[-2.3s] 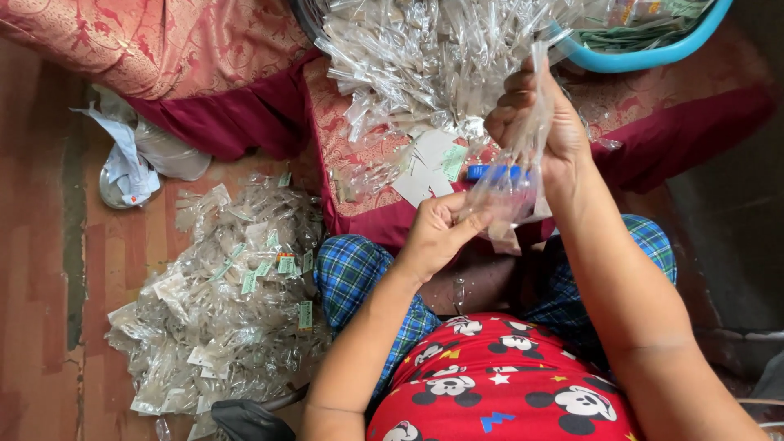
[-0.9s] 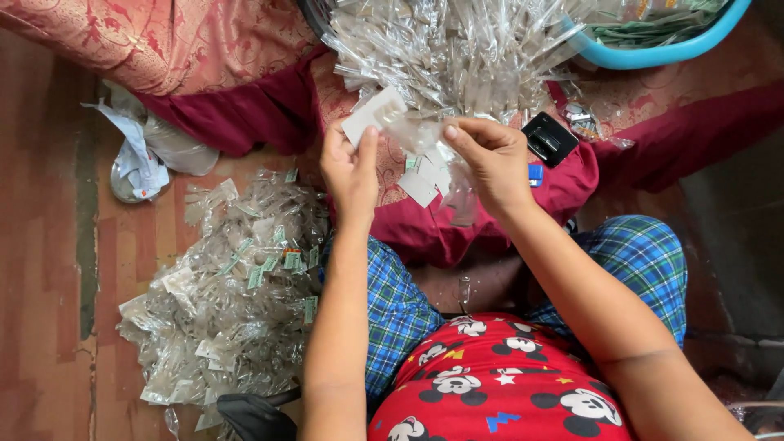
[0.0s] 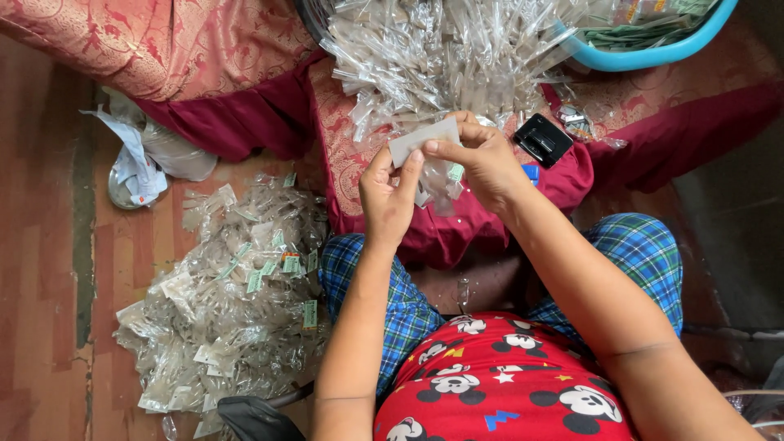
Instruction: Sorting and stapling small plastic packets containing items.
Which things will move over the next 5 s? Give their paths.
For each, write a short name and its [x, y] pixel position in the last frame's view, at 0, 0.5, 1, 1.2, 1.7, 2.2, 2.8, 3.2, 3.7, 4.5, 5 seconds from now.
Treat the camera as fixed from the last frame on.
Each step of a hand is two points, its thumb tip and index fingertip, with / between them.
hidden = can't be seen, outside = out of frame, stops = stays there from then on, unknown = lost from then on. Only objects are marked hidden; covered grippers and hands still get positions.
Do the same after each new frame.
blue stapler: [530, 174] [488, 174] [484, 94] [477, 114] [474, 115] [486, 163] [498, 156] stops
white card with stapled packets: [424, 143] [413, 153] [443, 159] [449, 171] [455, 171] [369, 125] [379, 149] stops
bunch of clear plastic packets: [437, 181] [429, 193] [449, 203] [458, 204] [467, 202] [386, 170] hidden hidden hidden hidden hidden
bunch of clear plastic packets: hidden hidden hidden hidden hidden hidden hidden [430, 101] [425, 134] [457, 140] [443, 134]
left hand: [421, 154]/[424, 160] [408, 161]/[407, 186] [440, 174]/[426, 197] [442, 169]/[434, 190] [453, 170]/[434, 195] [359, 143]/[359, 166] [416, 164]/[415, 155] [424, 111]/[421, 105] [429, 113]/[407, 106] [451, 171]/[469, 147] [431, 162]/[442, 151]
right hand: [425, 147]/[429, 144] [486, 188]/[491, 157] [462, 83]/[471, 63] [438, 90]/[447, 115] [486, 70]/[456, 120] [459, 161]/[484, 147] [456, 80]/[454, 67] [452, 112]/[445, 86] [435, 152]/[430, 129] [502, 81]/[468, 74] [502, 88]/[500, 94]

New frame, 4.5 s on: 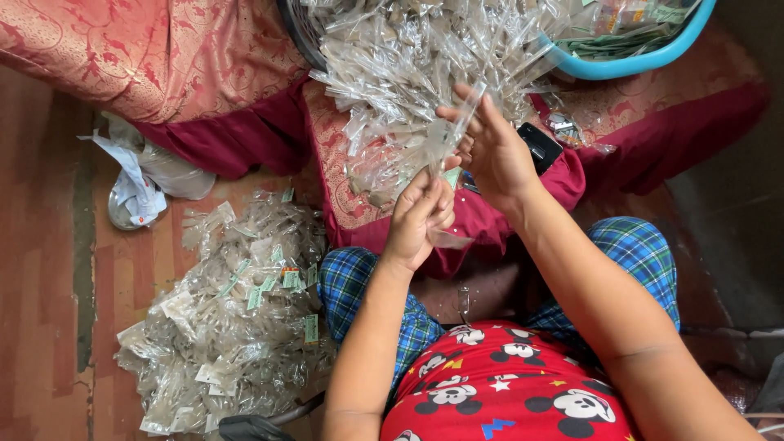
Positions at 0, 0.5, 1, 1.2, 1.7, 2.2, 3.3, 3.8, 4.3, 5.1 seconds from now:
bunch of clear plastic packets: [446, 153] [432, 147] [429, 162] [429, 166] [433, 163] [432, 168] [414, 182] [436, 152] [438, 143] [422, 159]
left hand: [441, 183]/[458, 160] [422, 175]/[433, 164] [440, 176]/[449, 170] [437, 180]/[450, 175] [447, 161]/[446, 165] [438, 166]/[439, 149] [409, 174]/[415, 176] [456, 140]/[457, 139] [446, 159]/[449, 156] [407, 163]/[408, 166]
right hand: [485, 96]/[454, 89] [486, 102]/[485, 108] [427, 171]/[432, 161] [435, 157]/[440, 152] [434, 152]/[459, 102] [442, 151]/[472, 91] [461, 68]/[455, 46] [450, 103]/[431, 84] [468, 59]/[467, 63] [465, 69]/[466, 72]

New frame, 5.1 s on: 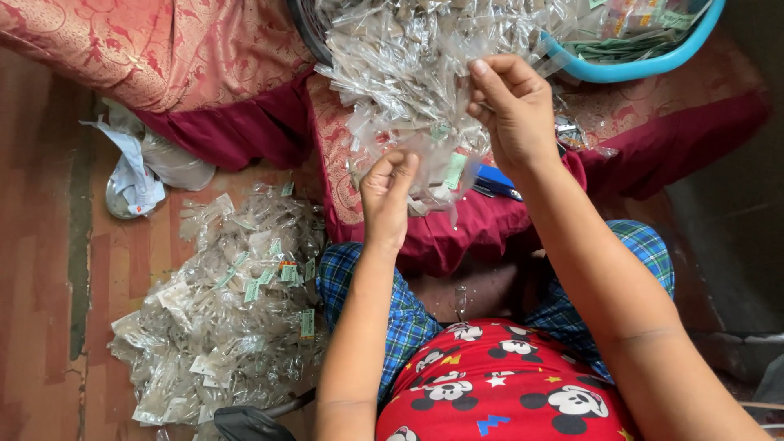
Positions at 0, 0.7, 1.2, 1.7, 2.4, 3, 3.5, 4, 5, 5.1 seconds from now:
bunch of clear plastic packets: [429, 157] [423, 154] [423, 158] [411, 162] [421, 163] [428, 165] [438, 156] [443, 158] [434, 172] [436, 168]
left hand: [413, 160]/[414, 163] [418, 145]/[426, 150] [422, 142]/[433, 150] [404, 154]/[411, 161] [413, 165]/[419, 169] [440, 156]/[447, 164] [469, 181]/[469, 189] [441, 186]/[443, 189] [429, 163]/[435, 172] [423, 157]/[429, 152]
right hand: [475, 67]/[476, 71] [446, 130]/[451, 123] [426, 137]/[429, 135] [456, 209]/[457, 184] [452, 153]/[457, 140] [427, 148]/[432, 142] [444, 131]/[435, 130] [472, 116]/[471, 118] [423, 155]/[423, 148] [444, 141]/[443, 140]

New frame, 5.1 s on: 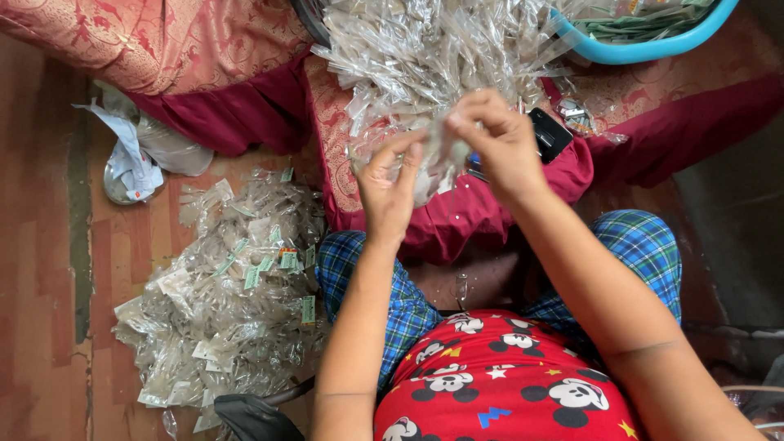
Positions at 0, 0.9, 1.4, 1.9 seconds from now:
white card with stapled packets: [364, 152] [368, 123] [390, 139] [415, 148]
bunch of clear plastic packets: [436, 153] [466, 169] [409, 194] [416, 192]
left hand: [423, 141]/[429, 136] [344, 125]/[344, 121] [368, 163]/[372, 155] [388, 165]/[385, 151]
right hand: [444, 125]/[444, 123] [458, 115]/[461, 111] [383, 154]/[421, 94] [399, 158]/[410, 139]

